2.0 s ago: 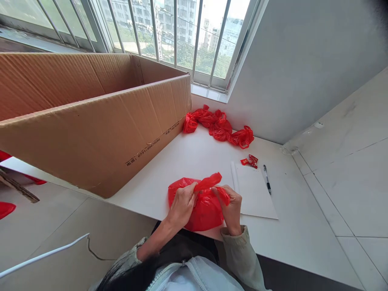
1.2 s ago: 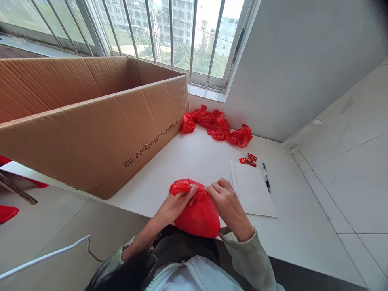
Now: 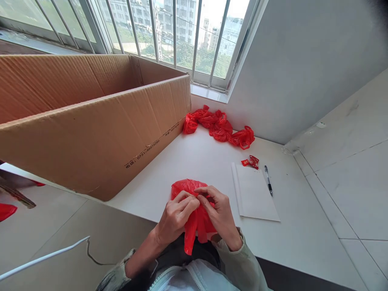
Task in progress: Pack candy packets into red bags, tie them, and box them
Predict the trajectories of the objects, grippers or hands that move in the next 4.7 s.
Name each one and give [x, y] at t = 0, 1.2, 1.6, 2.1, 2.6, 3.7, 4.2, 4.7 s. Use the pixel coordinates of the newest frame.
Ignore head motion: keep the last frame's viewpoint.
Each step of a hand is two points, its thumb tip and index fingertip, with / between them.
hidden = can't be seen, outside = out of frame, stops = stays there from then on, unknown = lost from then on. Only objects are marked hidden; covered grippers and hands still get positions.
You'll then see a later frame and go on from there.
red plastic bag: [193, 210] [202, 206] [199, 212] [200, 207] [200, 209] [198, 209] [203, 207] [201, 205]
left hand: [197, 207]/[200, 212] [197, 198]/[196, 181] [199, 202]/[203, 200] [189, 190]/[190, 192] [187, 215]/[190, 195] [200, 205]/[205, 200] [208, 225]/[207, 193] [205, 213]/[202, 202]
right hand: [202, 196]/[196, 194] [219, 192]/[208, 188] [211, 203]/[206, 198] [217, 203]/[218, 190] [209, 235]/[227, 186] [204, 203]/[200, 199] [204, 209]/[207, 192] [226, 199]/[206, 193]

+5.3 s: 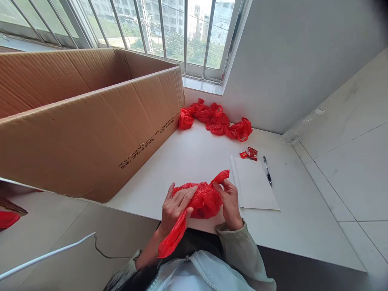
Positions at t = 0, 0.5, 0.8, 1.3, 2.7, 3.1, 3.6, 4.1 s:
red plastic bag: [200, 200] [197, 200] [196, 200] [188, 200] [197, 202] [194, 205] [196, 208] [194, 205]
left hand: [193, 209]/[198, 189] [183, 203]/[189, 200] [183, 200]/[182, 208] [206, 219]/[209, 222] [199, 199]/[189, 199] [196, 205]/[196, 207] [197, 198]/[201, 198] [192, 202]/[191, 208]
right hand: [214, 183]/[213, 185] [219, 181]/[218, 182] [216, 182]/[212, 186] [200, 186]/[199, 192] [204, 206]/[205, 216] [205, 195]/[196, 194] [201, 198]/[196, 196] [209, 198]/[207, 206]

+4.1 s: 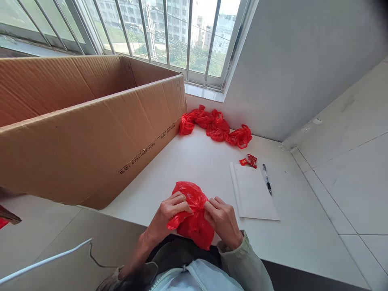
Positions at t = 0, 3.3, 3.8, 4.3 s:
red plastic bag: [218, 129] [218, 129] [214, 137] [196, 204]
right hand: [209, 207]/[207, 215] [171, 59]/[176, 79] [209, 145]/[208, 143] [217, 194]/[209, 184]

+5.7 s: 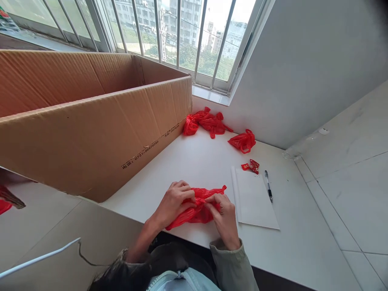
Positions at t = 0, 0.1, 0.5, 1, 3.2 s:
red plastic bag: [197, 207] [196, 206] [197, 205] [202, 202] [206, 208]
left hand: [197, 200]/[193, 206] [192, 198]/[187, 202] [192, 199]/[196, 191] [178, 181]/[176, 182] unknown
right hand: [208, 202]/[205, 205] [212, 201]/[211, 204] [215, 206]/[214, 197] [234, 201]/[231, 204] [225, 226]/[238, 211]

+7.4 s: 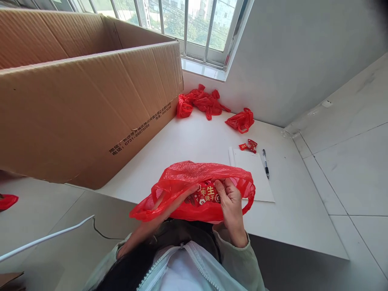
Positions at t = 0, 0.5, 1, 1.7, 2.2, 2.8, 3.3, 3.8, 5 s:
red plastic bag: [195, 191] [194, 190] [195, 188] [196, 177] [195, 180] [198, 181] stops
dark red candy packet: [206, 194] [202, 191] [200, 188] [192, 181] [199, 181] [202, 182] [202, 185] [198, 192] [196, 189]
right hand: [217, 181]/[213, 184] [213, 177]/[209, 179] [211, 179]/[203, 179] [199, 175]/[196, 167] [201, 186]/[208, 165] [212, 183]/[213, 200] [211, 185]/[218, 201] [208, 188]/[211, 199] [200, 184]/[200, 193]

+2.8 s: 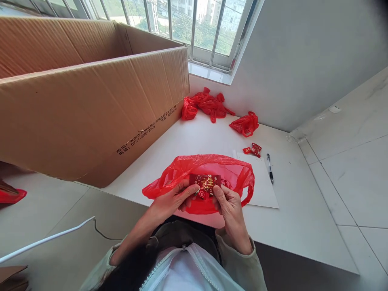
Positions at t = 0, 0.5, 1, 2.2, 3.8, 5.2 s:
dark red candy packet: [206, 184] [206, 188] [201, 195] [200, 191] [216, 182] hidden
right hand: [215, 186]/[216, 203] [215, 188]/[222, 205] [211, 190]/[215, 202] [204, 186]/[203, 195] [219, 179]/[217, 177] [230, 189]/[218, 176]

